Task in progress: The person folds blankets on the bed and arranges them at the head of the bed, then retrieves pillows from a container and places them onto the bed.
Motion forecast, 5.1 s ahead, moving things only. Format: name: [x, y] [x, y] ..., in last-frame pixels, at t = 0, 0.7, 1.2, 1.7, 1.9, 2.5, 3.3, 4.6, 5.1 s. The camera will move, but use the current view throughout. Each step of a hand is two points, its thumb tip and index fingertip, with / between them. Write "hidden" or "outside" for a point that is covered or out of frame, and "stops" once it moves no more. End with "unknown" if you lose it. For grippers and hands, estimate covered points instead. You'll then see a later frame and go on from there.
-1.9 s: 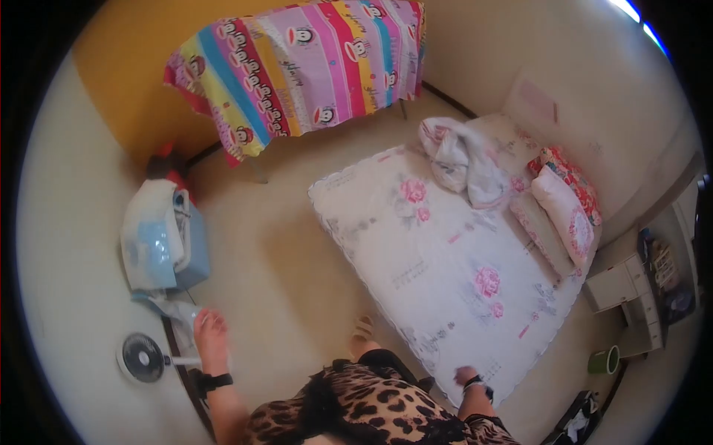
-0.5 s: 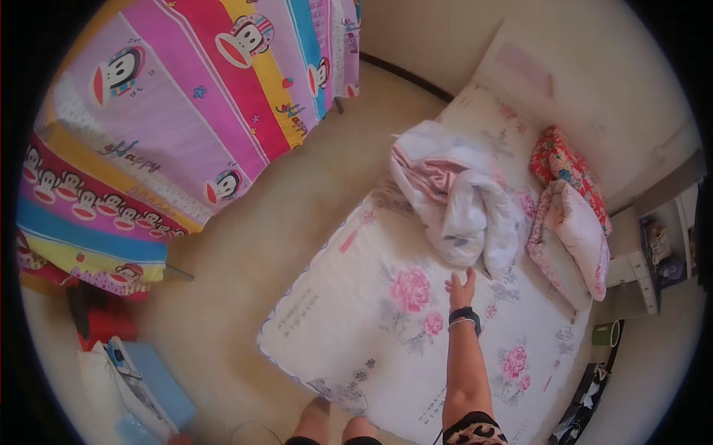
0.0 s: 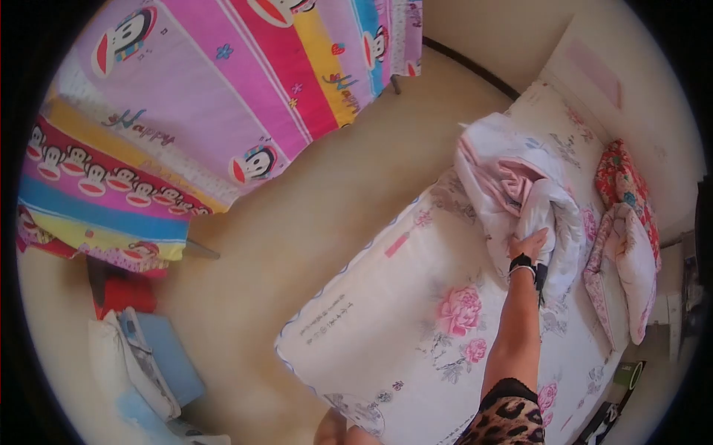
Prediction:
pink and white leaf-print blanket: [505, 268] [447, 365] outside outside outside [627, 439] outside outside outside

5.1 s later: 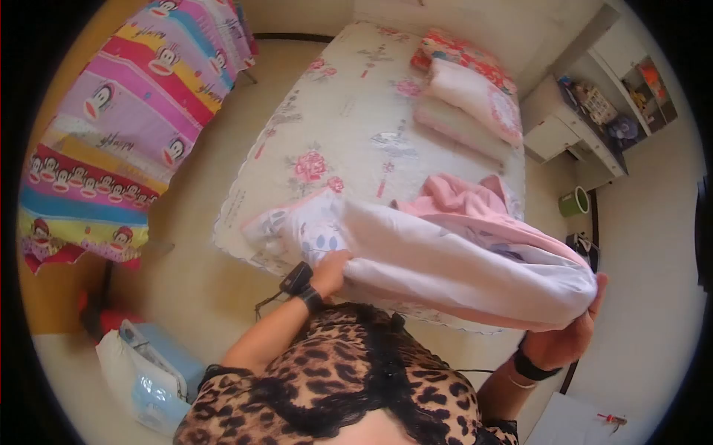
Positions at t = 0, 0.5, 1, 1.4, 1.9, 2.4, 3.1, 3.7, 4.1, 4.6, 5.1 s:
pink and white leaf-print blanket: [440, 254] [401, 254] [372, 269] [382, 260] [483, 322] [351, 320] [369, 123] [356, 204] [342, 219] [347, 221] [383, 236]
left hand: [348, 275]/[350, 249] [244, 236]/[249, 226] [106, 395]/[92, 371] [89, 367]/[83, 350] [76, 292]/[76, 275] [66, 206]/[68, 193] outside [257, 223]/[249, 222] [285, 303]/[287, 311] [289, 294]/[290, 290] [138, 281]/[133, 284]
right hand: [580, 316]/[599, 270] [455, 307]/[458, 320] [419, 243]/[415, 242] [467, 162]/[465, 155] [643, 313]/[647, 301] [646, 251]/[648, 240] [569, 98]/[559, 96] [425, 257]/[424, 261] [402, 306]/[423, 296] [474, 298]/[475, 294] [587, 320]/[588, 311]

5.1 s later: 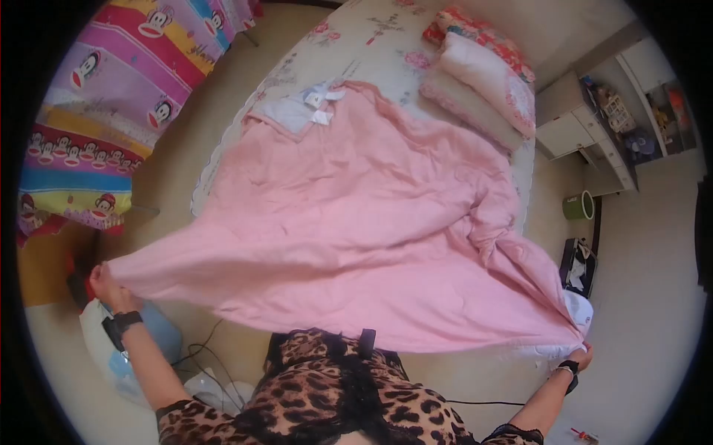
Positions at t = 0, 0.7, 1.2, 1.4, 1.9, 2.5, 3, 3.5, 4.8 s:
pink and white leaf-print blanket: [368, 228] [372, 233] [365, 208] [360, 196] [344, 197] [296, 181] [339, 197] [390, 205] [519, 278]
left hand: [105, 259]/[100, 262] [96, 292]/[93, 292] [171, 137]/[167, 132] [206, 124]/[200, 115] [220, 236]/[220, 240] [149, 177]/[154, 174] [156, 199]/[148, 202] [332, 208]/[336, 202] [449, 280]/[448, 264]
right hand: [581, 350]/[583, 340] [526, 413]/[522, 416] [575, 303]/[580, 299] [560, 278]/[570, 275] [403, 297]/[409, 287] [381, 282]/[381, 279] [337, 293]/[336, 284] [455, 302]/[466, 300] [560, 357]/[563, 356]

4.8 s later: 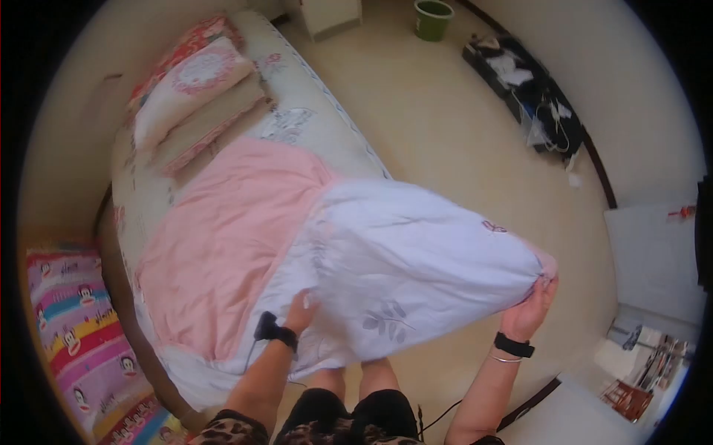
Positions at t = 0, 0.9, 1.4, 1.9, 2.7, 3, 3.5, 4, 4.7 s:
pink and white leaf-print blanket: [317, 267] [273, 271] [273, 271] [273, 271] [273, 271] [280, 266] [264, 262] [262, 244] [271, 226]
left hand: [317, 301]/[305, 285] [446, 281]/[423, 276] [447, 251]/[433, 259] [378, 135]/[368, 146] [380, 125]/[378, 142] [339, 181]/[342, 203] [370, 181]/[361, 182] [327, 129]/[318, 148] [257, 108]/[250, 126]
right hand: [537, 275]/[545, 262] [545, 228]/[541, 223] [555, 129]/[551, 127] [445, 25]/[444, 25] [267, 123]/[263, 126] [250, 141]/[248, 144] [220, 137]/[215, 143] [243, 110]/[232, 121] [208, 90]/[210, 114]

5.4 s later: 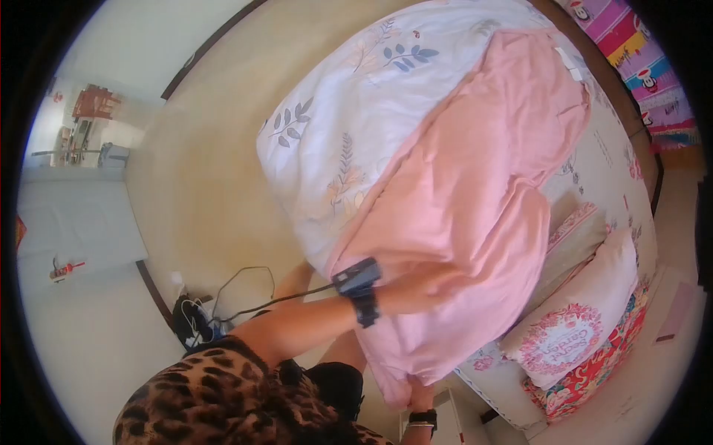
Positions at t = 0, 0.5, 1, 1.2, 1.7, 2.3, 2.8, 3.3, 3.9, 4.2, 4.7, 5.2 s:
pink and white leaf-print blanket: [435, 184] [414, 183] [382, 134] [396, 129] [396, 118] [466, 126] [466, 126] [466, 126] [466, 126] [466, 126] [452, 103] [472, 92]
left hand: [448, 290]/[455, 267] [291, 248]/[289, 244] [210, 232]/[216, 230] [175, 240]/[178, 239] [174, 209]/[179, 208] [154, 100]/[157, 102] [195, 10]/[198, 11] outside outside outside [542, 20]/[545, 25] [551, 24]/[555, 26]
right hand: [409, 373]/[417, 362] [413, 375]/[436, 369] [247, 230]/[259, 203] [263, 227]/[273, 203] [250, 228]/[266, 215] [324, 170]/[329, 172] [277, 76]/[285, 78] [371, 54]/[375, 60] [459, 33]/[457, 31] [465, 23]/[463, 28] [486, 49]/[491, 57] [511, 44]/[514, 48]

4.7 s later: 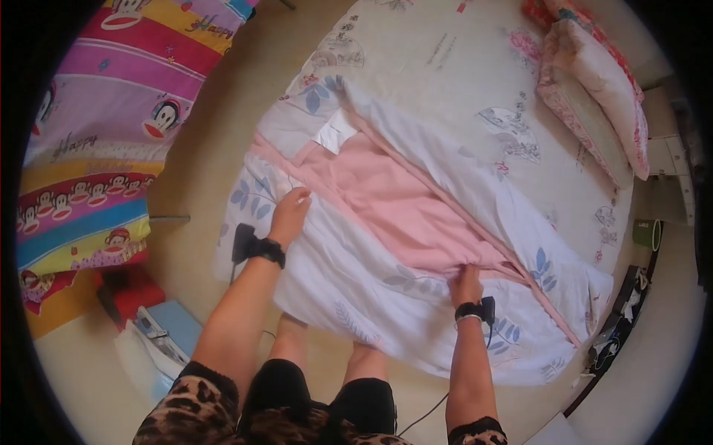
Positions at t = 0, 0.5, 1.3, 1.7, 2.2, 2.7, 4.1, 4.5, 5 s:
pink and white leaf-print blanket: [407, 239] [398, 229] [381, 233] [366, 215] [346, 208] [373, 243] [365, 254] [376, 249] [429, 264]
left hand: [309, 200]/[309, 189] [290, 176]/[291, 168] [267, 136]/[267, 139] [186, 87]/[196, 81] [148, 73]/[154, 69] [219, 195]/[219, 186] [151, 164]/[154, 158] [173, 224]/[181, 186] [359, 284]/[360, 249]
right hand: [454, 276]/[464, 266] [487, 269]/[494, 264] [413, 168]/[419, 157] [443, 188]/[446, 179] [313, 234]/[313, 226] [328, 263]/[329, 261] [300, 257]/[304, 235] [197, 274]/[224, 234] [440, 306]/[442, 300]

